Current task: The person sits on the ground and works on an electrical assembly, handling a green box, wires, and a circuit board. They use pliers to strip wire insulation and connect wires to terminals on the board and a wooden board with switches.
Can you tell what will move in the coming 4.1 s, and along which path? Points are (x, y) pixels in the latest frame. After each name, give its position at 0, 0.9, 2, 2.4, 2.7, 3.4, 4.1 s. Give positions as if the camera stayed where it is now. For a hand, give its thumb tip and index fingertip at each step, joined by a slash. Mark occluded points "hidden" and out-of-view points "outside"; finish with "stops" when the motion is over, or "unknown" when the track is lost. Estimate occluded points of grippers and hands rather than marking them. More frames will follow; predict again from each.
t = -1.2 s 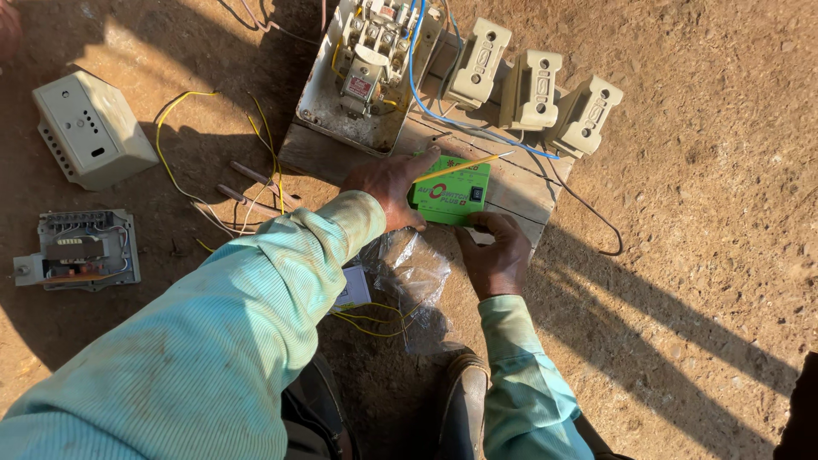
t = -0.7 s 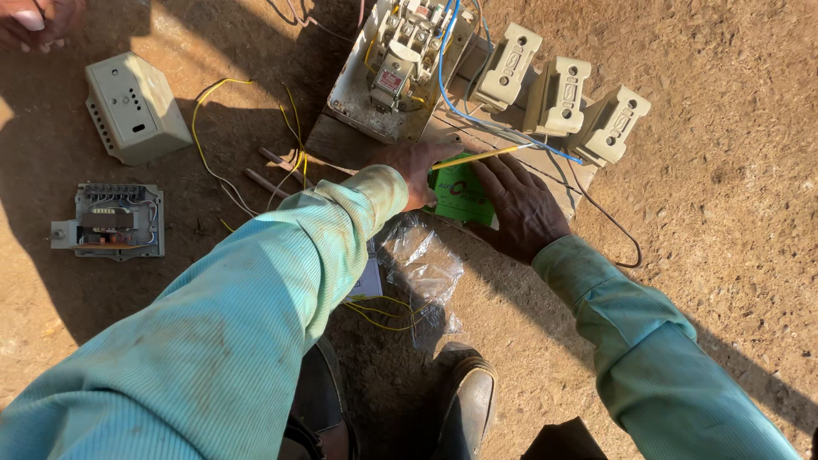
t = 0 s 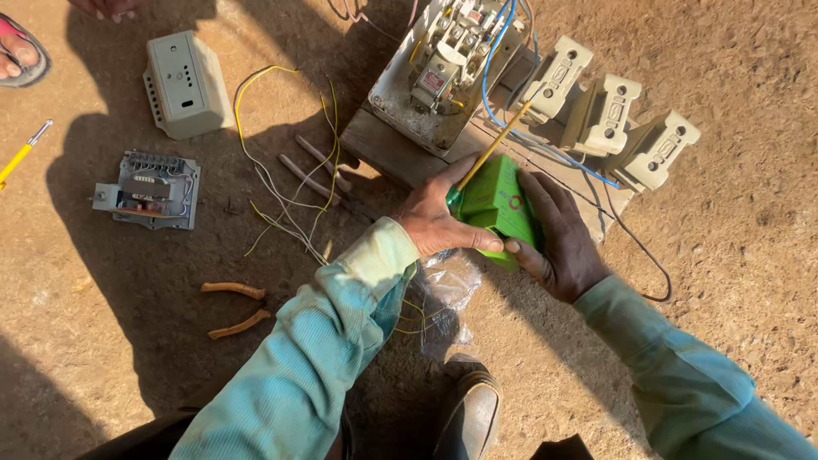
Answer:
green plastic box: (498, 210) (511, 251) (517, 240) (518, 235) (522, 225) (505, 248) (491, 247)
long yellow screwdriver with green handle: (491, 151) (621, 140) (632, 158) (627, 147) (615, 123) (512, 150) (481, 145)
left hand: (501, 246)/(502, 157) (491, 309)/(510, 153) (490, 297)/(527, 151) (490, 294)/(520, 151) (503, 283)/(516, 133) (521, 297)/(504, 203) (498, 283)/(476, 185)
right hand: (509, 244)/(529, 171) (566, 319)/(569, 295) (555, 308)/(569, 282) (553, 300)/(572, 289) (559, 290)/(575, 259) (547, 280)/(550, 247) (538, 288)/(532, 248)

